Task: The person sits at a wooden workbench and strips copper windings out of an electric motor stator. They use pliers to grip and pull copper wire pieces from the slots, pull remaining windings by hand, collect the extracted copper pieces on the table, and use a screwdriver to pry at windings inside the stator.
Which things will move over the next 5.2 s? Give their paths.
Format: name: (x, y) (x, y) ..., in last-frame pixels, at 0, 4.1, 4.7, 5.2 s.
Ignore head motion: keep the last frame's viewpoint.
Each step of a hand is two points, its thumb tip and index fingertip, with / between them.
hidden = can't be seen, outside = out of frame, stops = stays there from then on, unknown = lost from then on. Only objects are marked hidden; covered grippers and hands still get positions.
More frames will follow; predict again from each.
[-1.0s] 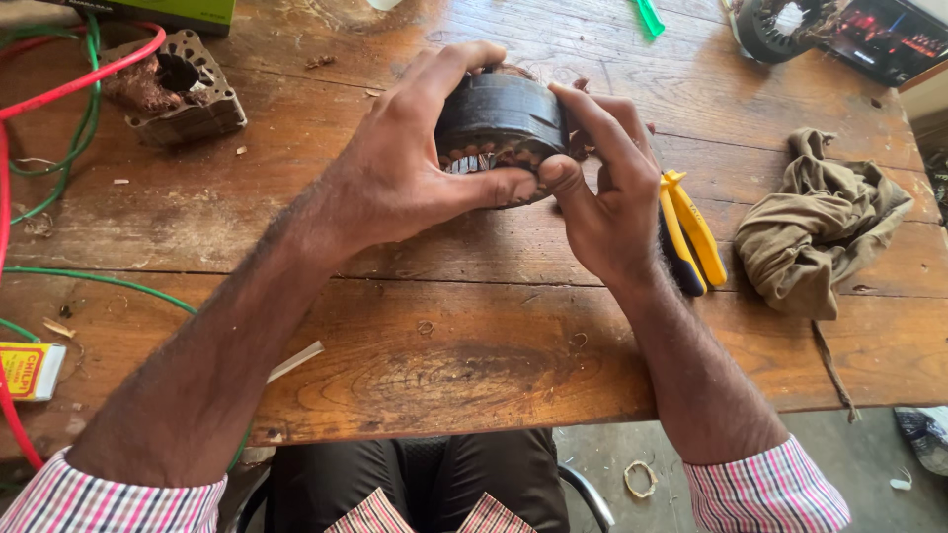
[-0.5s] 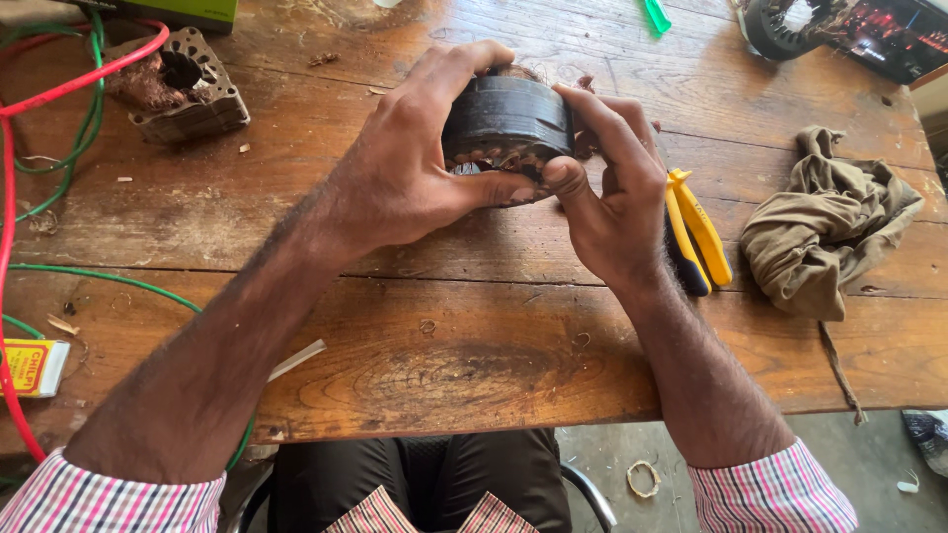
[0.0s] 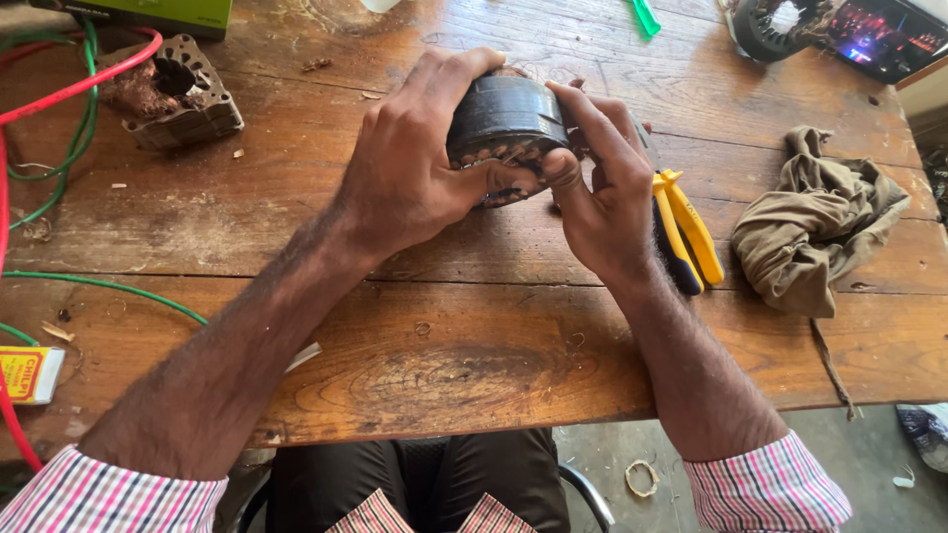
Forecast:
right hand: (541, 155)/(557, 91) (427, 471)/(425, 446) (482, 468)/(487, 446) (452, 502)/(461, 474)

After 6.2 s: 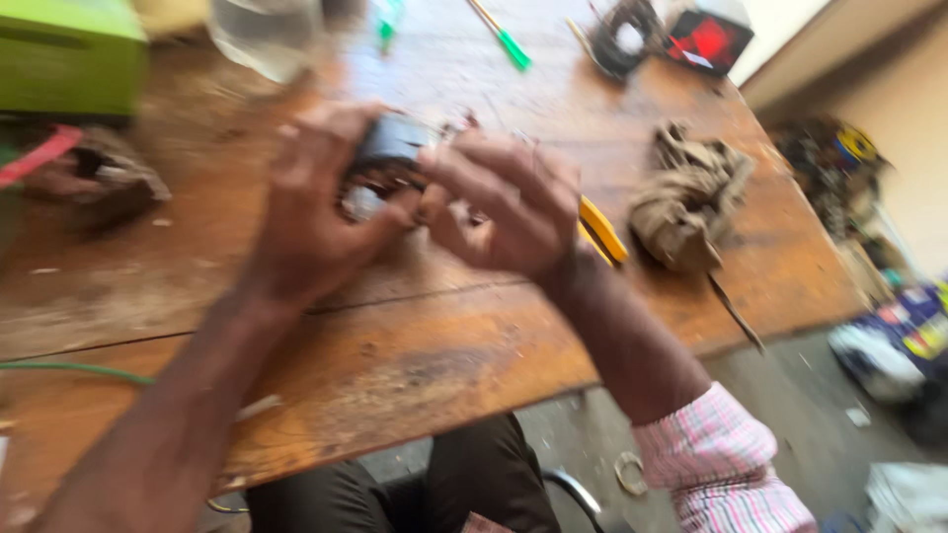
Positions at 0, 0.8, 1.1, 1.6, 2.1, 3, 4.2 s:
left hand: (411, 196)/(374, 106) (407, 198)/(367, 104) (399, 189)/(367, 155) (400, 194)/(389, 169) (401, 182)/(390, 164) (397, 202)/(393, 176) (412, 201)/(399, 117)
right hand: (435, 198)/(438, 158) (421, 165)/(420, 123) (418, 166)/(421, 126) (424, 164)/(426, 122) (420, 178)/(407, 148) (402, 191)/(404, 162) (399, 177)/(417, 167)

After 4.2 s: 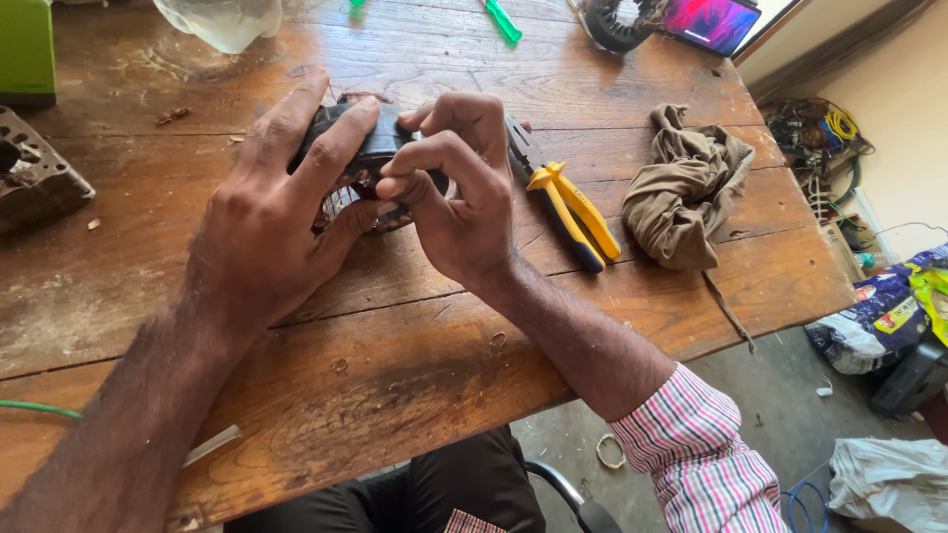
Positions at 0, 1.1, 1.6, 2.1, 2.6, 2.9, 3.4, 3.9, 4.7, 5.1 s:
black round motor stator: (367, 160) (325, 165) (327, 170) (310, 168) (326, 168) (336, 166) (337, 171) (345, 174) (306, 172) (287, 168)
left hand: (386, 206)/(368, 109) (310, 181)/(292, 95) (318, 184)/(305, 107) (300, 178)/(244, 97) (315, 187)/(289, 111) (400, 212)/(360, 126) (390, 208)/(348, 146) (400, 219)/(362, 148) (280, 144)/(248, 98) (289, 170)/(243, 123)
right hand: (369, 179)/(391, 168) (549, 64)/(566, 30) (422, 158)/(424, 132) (458, 129)/(462, 115) (433, 182)/(417, 183) (437, 121)/(421, 136) (447, 103)/(429, 111) (546, 78)/(521, 74) (466, 99)/(435, 79) (368, 172)/(384, 117)

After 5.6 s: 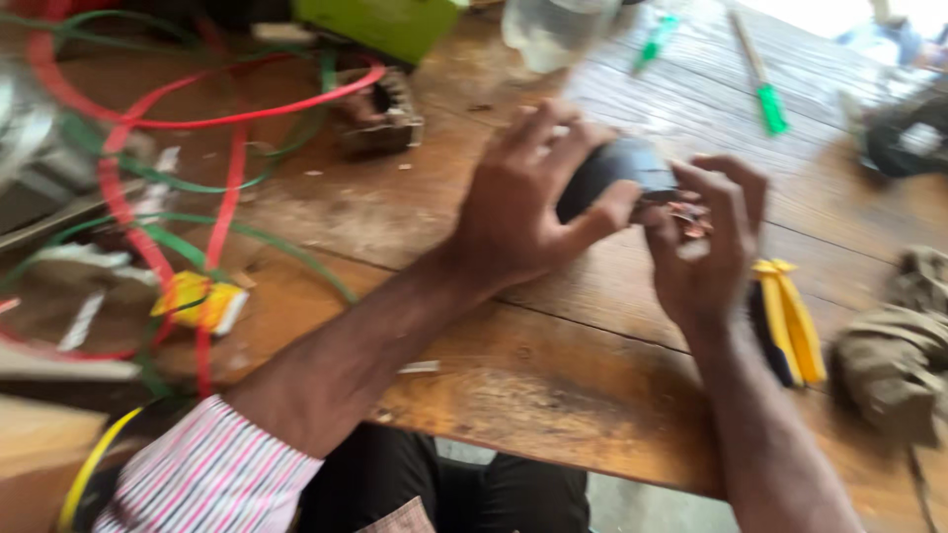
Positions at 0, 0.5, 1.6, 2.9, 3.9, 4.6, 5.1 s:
black round motor stator: (618, 182) (629, 187) (614, 207) (621, 213) (636, 225) (647, 210) (633, 191)
yellow-handled pliers: (779, 298) (779, 298) (779, 292) (706, 337) (705, 325) (708, 312) (728, 309)
left hand: (625, 196)/(599, 140) (641, 205)/(618, 136) (627, 238)/(585, 186) (607, 244)/(605, 215) (604, 289)/(670, 176) (622, 269)/(675, 135) (623, 264)/(637, 118)
right hand: (650, 202)/(679, 169) (782, 172)/(791, 150) (763, 312)/(794, 315) (705, 390)/(680, 365) (702, 375)/(731, 404) (761, 330)/(710, 377) (697, 361)/(723, 319)

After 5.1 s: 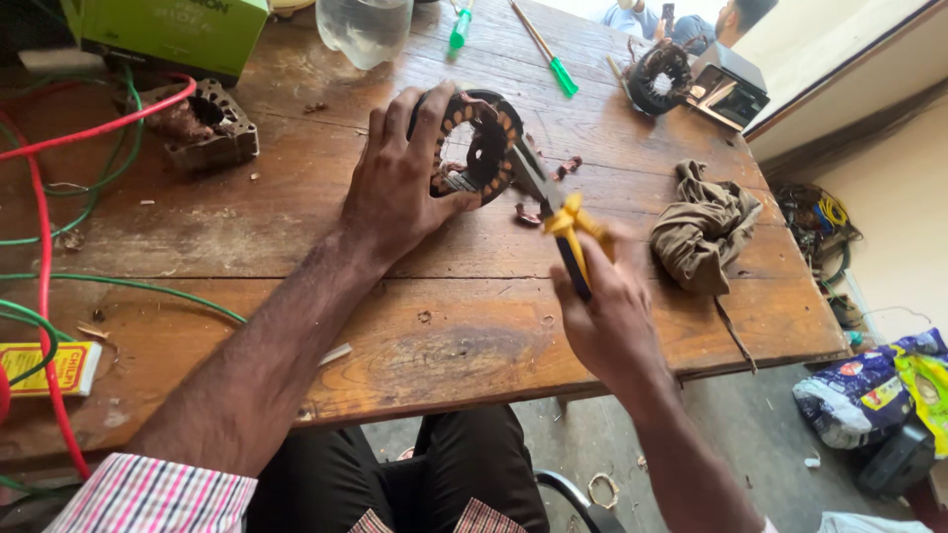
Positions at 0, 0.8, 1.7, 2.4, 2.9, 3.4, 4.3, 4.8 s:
black round motor stator: (470, 148) (472, 144) (485, 165) (441, 191) (440, 194) (440, 200) stops
yellow-handled pliers: (564, 222) (554, 153) (555, 201) (515, 202) (510, 234) (509, 241) (545, 222) (584, 239)
left hand: (482, 213)/(452, 84) (483, 210)/(457, 86) (491, 227)/(480, 111) (433, 94)/(422, 137) (451, 102)/(444, 134) (450, 111)/(437, 148) (481, 127)/(466, 137) (483, 193)/(463, 133)
right hand: (557, 271)/(565, 233) (563, 193)/(591, 153) (559, 252)/(550, 240) (530, 266)/(509, 246) (521, 302)/(492, 270) (513, 304)/(490, 276) (564, 263)/(559, 221) (601, 288)/(596, 232)

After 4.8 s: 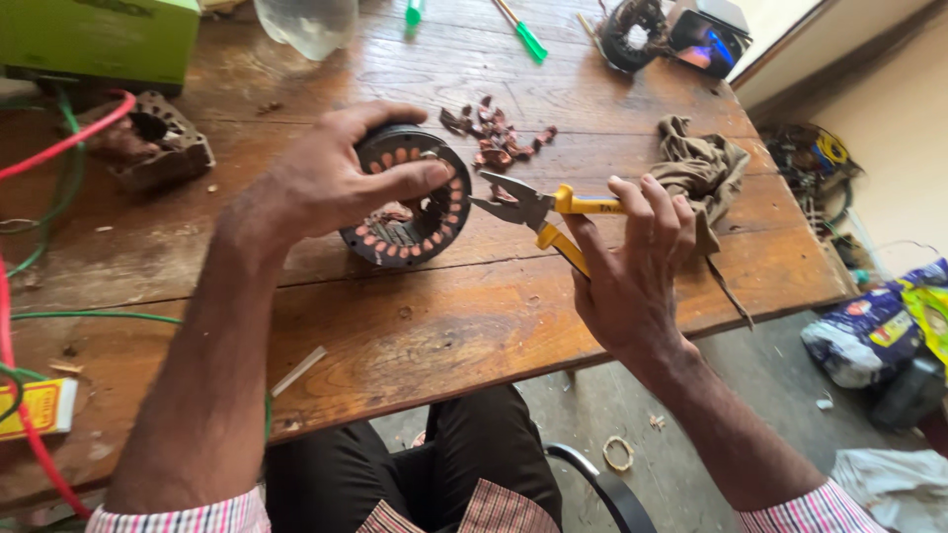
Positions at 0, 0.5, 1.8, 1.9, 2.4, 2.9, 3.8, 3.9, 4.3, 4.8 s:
black round motor stator: (404, 197) (402, 197) (409, 195) (409, 195) (406, 194) (413, 193) (438, 218) (439, 219) (446, 226) (456, 229)
yellow-handled pliers: (557, 216) (543, 210) (546, 213) (545, 211) (532, 252) (537, 277) (532, 319) (531, 320) (526, 319) (508, 320)
left hand: (440, 183)/(417, 119) (429, 209)/(420, 124) (431, 223)/(414, 203) (429, 225)/(416, 201) (428, 220)/(407, 201) (447, 187)/(416, 193) (449, 253)/(438, 236) (448, 255)/(433, 240) (459, 275)/(437, 260) (456, 274)/(449, 263)
right hand: (581, 264)/(568, 208) (570, 255)/(555, 202) (579, 252)/(561, 203) (579, 252)/(561, 202) (558, 317)/(518, 286) (566, 339)/(523, 314) (576, 383)/(525, 360) (578, 388)/(525, 362) (576, 387)/(518, 364) (548, 384)/(497, 362)

